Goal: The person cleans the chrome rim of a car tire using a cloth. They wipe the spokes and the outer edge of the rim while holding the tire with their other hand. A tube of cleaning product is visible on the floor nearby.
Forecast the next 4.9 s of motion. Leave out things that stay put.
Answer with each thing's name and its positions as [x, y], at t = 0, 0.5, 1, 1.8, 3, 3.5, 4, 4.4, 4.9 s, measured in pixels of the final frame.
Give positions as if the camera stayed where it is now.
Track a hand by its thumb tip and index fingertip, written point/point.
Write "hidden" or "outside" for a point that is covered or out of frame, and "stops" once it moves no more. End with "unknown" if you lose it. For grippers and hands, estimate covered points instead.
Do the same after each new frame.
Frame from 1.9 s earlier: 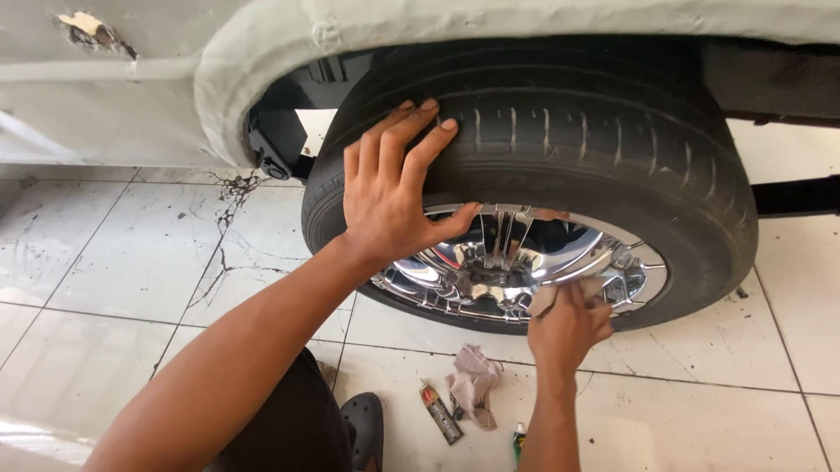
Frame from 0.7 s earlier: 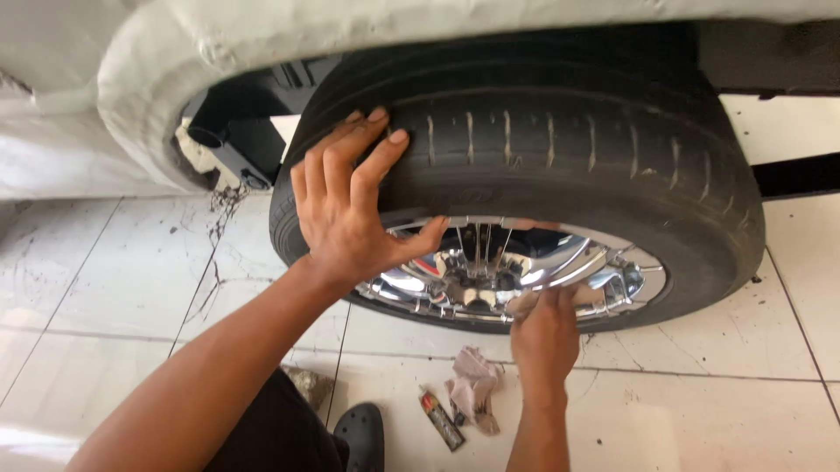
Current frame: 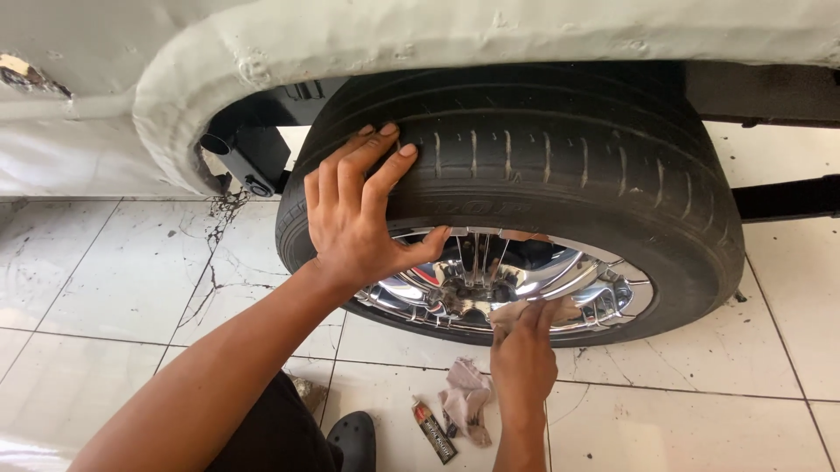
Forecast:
small beige polishing cloth: [532, 312] [535, 310] [540, 312] [536, 316] [544, 307] [568, 299] stops
right hand: [500, 325]/[537, 300] [502, 323]/[542, 298] [499, 325]/[541, 301] [490, 320]/[537, 301] [500, 320]/[542, 296] [515, 308]/[539, 297] [528, 311]/[534, 298] [524, 307]/[530, 300] [524, 305]/[532, 294]

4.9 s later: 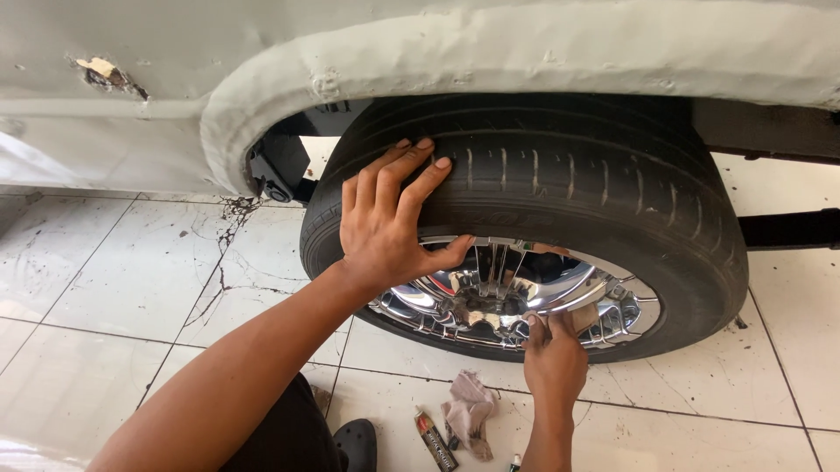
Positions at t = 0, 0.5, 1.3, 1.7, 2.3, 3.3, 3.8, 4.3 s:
small beige polishing cloth: [576, 319] [577, 318] [576, 319] [575, 317] [551, 330] [552, 327] [579, 327] [591, 328]
right hand: [532, 319]/[539, 309] [531, 319]/[541, 306] [530, 319]/[541, 305] [530, 319]/[542, 306] [509, 335]/[534, 317] [522, 334]/[544, 313] [561, 334]/[569, 315] [581, 350]/[601, 324]

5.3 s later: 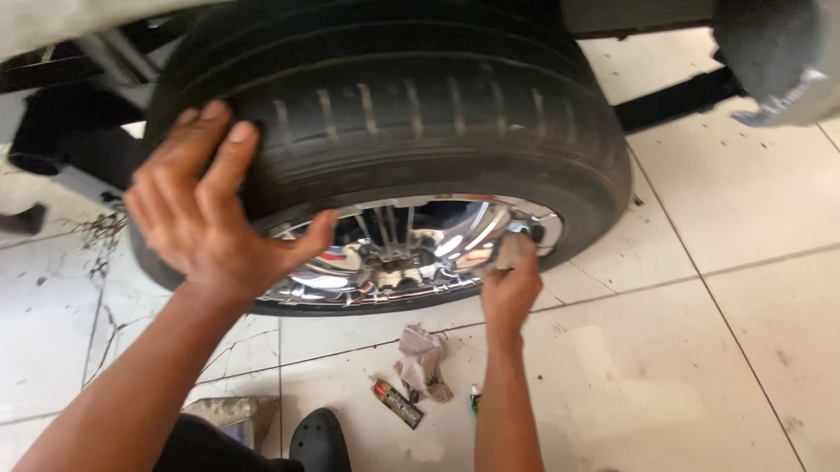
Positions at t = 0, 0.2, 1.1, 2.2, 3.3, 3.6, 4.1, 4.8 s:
small beige polishing cloth: [509, 253] [481, 268] [483, 264] [490, 268] [481, 273] stops
right hand: [500, 260]/[519, 234] [479, 264]/[489, 243] [481, 247]/[486, 241] [479, 243]/[475, 239] [479, 249]/[481, 242] stops

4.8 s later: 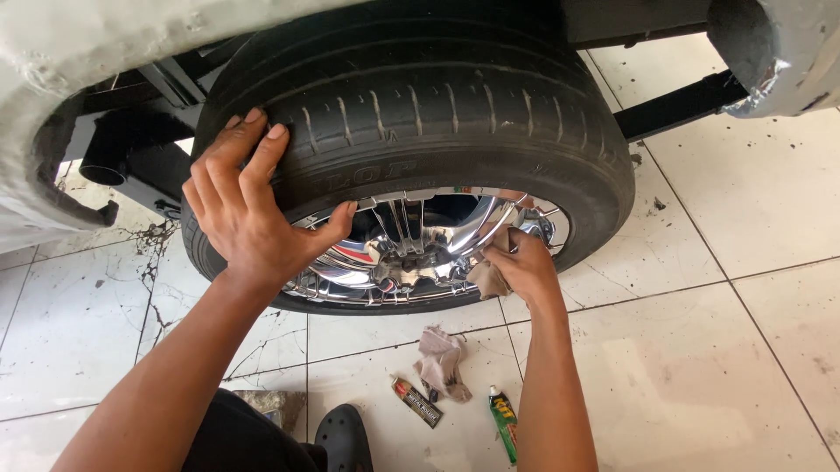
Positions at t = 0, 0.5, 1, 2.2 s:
small beige polishing cloth: [490, 271] [478, 266] [463, 273] [518, 259]
left hand: [344, 191]/[277, 129] [346, 187]/[278, 130] [341, 198]/[276, 131] [311, 218]/[258, 169]
right hand: [486, 249]/[488, 242] [474, 268]/[476, 273] [453, 289]/[460, 284] [500, 256]/[509, 246]

